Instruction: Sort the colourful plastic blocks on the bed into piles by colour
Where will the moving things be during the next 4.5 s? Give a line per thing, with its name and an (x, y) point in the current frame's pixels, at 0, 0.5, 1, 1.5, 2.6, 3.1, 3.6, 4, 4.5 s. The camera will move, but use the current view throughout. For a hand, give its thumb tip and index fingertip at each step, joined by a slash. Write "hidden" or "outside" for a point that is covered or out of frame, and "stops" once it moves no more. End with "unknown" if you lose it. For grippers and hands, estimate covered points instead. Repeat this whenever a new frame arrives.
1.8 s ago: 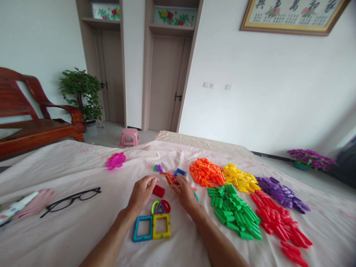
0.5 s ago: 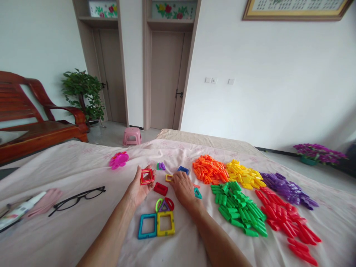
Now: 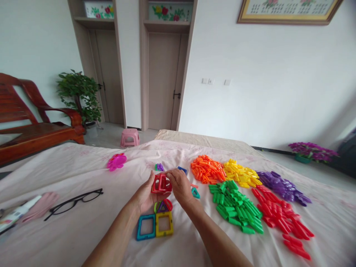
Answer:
red square magnetic tiles: (160, 184) (160, 185) (157, 181) (180, 157) (181, 161) stops
small purple block: (161, 167) (161, 167) (161, 167) (161, 167) (170, 165) (265, 178) hidden hidden hidden
small green block: (156, 167) (156, 167) (156, 167) (156, 167) (156, 167) (156, 167) (156, 167) (156, 167) (162, 172)
right hand: (168, 174)/(163, 177) (162, 183)/(159, 174) (157, 190)/(160, 189) (180, 162)/(181, 162) (167, 170)/(167, 164) (262, 180)/(262, 175) (246, 172)/(241, 165) (170, 175)/(164, 170) (162, 175)/(160, 170)

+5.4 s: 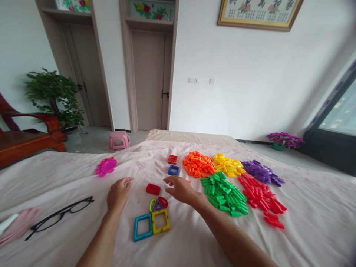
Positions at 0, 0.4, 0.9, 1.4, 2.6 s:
red rectangular magnetic tiles: (154, 189) (152, 187) (169, 181) (174, 181) (174, 181)
yellow square magnetic tile: (161, 221) (161, 221) (161, 221) (160, 222) (169, 192)
light blue square magnetic tile: (143, 227) (143, 227) (143, 227) (143, 227) (161, 195)
left hand: (129, 182)/(131, 180) (129, 182)/(131, 179) (129, 182)/(131, 180) (128, 182)/(131, 180) (159, 198)/(164, 191)
right hand: (167, 190)/(163, 181) (161, 191)/(153, 182) (174, 185)/(171, 181) (158, 217)/(161, 210) (172, 190)/(172, 196)

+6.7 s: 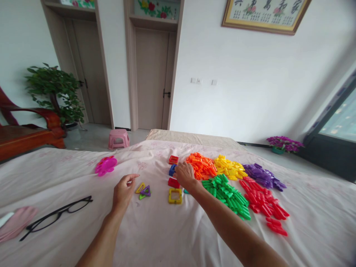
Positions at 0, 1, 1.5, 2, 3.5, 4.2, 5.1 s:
dark blue square magnetic tile: (173, 169) (175, 169) (175, 170) (174, 168) (175, 168) (173, 167) (165, 167)
left hand: (134, 179)/(137, 176) (154, 178)/(159, 173) (173, 174)/(176, 166) (173, 173)/(176, 165) (171, 172)/(173, 164) (171, 173)/(172, 163) (165, 167)/(164, 165)

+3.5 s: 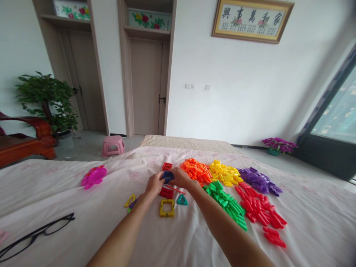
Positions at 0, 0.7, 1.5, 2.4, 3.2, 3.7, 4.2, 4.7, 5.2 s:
purple triangle magnetic tile: (133, 204) (133, 204) (133, 204) (133, 204) (133, 204) (133, 204) (133, 204) (138, 205) (143, 205)
lime green curved magnetic tile: (130, 210) (130, 210) (130, 210) (130, 210) (130, 210) (130, 210) (130, 210) (139, 204) (158, 202)
red semicircle magnetic tile: hidden hidden hidden hidden hidden hidden hidden (143, 204) (164, 205)
dark blue square magnetic tile: (167, 176) (165, 175) (157, 176) (152, 173) (161, 176) (167, 174) hidden hidden hidden
left hand: (164, 180)/(166, 172) (163, 182)/(164, 170) (157, 176)/(156, 174) (153, 173)/(150, 174) (156, 174)/(155, 175) (139, 172)/(138, 172) (134, 186)/(134, 182) (144, 209)/(145, 203) (163, 208)/(162, 203)
right hand: (169, 183)/(168, 175) (167, 184)/(167, 172) (168, 185)/(167, 174) (170, 180)/(168, 173) (161, 182)/(158, 170) (168, 180)/(166, 172) (181, 191)/(176, 187) (183, 200)/(176, 199) (164, 211)/(163, 202)

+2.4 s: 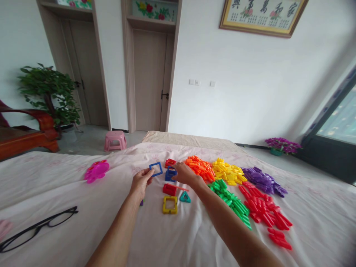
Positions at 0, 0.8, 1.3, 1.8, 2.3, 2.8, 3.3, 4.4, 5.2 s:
purple triangle magnetic tile: (142, 202) (142, 202) (142, 202) (142, 202) (145, 203) (148, 203) (151, 203) (154, 191) (158, 186)
lime green curved magnetic tile: (133, 205) (133, 205) (133, 205) (133, 205) (142, 200) (162, 199) (151, 199) hidden hidden
red semicircle magnetic tile: hidden hidden hidden hidden (146, 201) (168, 203) (180, 199) (185, 195) (189, 198)
dark blue square magnetic tile: (156, 169) (164, 173) (170, 171) hidden hidden hidden hidden hidden hidden
left hand: (156, 170)/(153, 170) (160, 170)/(158, 171) (142, 168)/(141, 168) (137, 182)/(137, 178) (147, 205)/(148, 200) (167, 206)/(166, 200) (153, 201)/(156, 194) (156, 196)/(153, 187) (155, 190)/(156, 184)
right hand: (174, 178)/(171, 170) (165, 179)/(162, 167) (172, 177)/(169, 169) (185, 189)/(180, 185) (187, 198)/(179, 197) (168, 208)/(167, 199) (182, 195)/(178, 190) (188, 192)/(185, 188) (190, 200)/(186, 196)

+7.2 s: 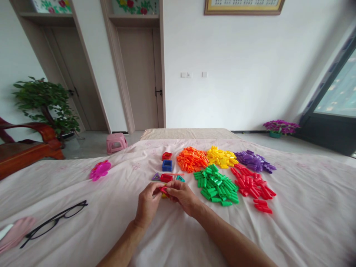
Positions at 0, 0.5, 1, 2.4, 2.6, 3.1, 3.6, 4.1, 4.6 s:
red semicircle magnetic tile: (164, 190) (167, 186) (167, 186) (180, 187) stops
thin orange plastic stick: (175, 174) (175, 174) (175, 174) (176, 171) (178, 166) (178, 164) (160, 167) (142, 185) (142, 185)
left hand: (161, 191)/(164, 187) (168, 187)/(167, 182) unknown
right hand: (166, 189)/(167, 190) (169, 183)/(171, 186) (168, 186)/(171, 186) (186, 175)/(185, 178) (187, 173)/(185, 175) (185, 172)/(183, 173) (178, 177)/(175, 177) (175, 162)/(173, 158) (166, 159)/(165, 153)

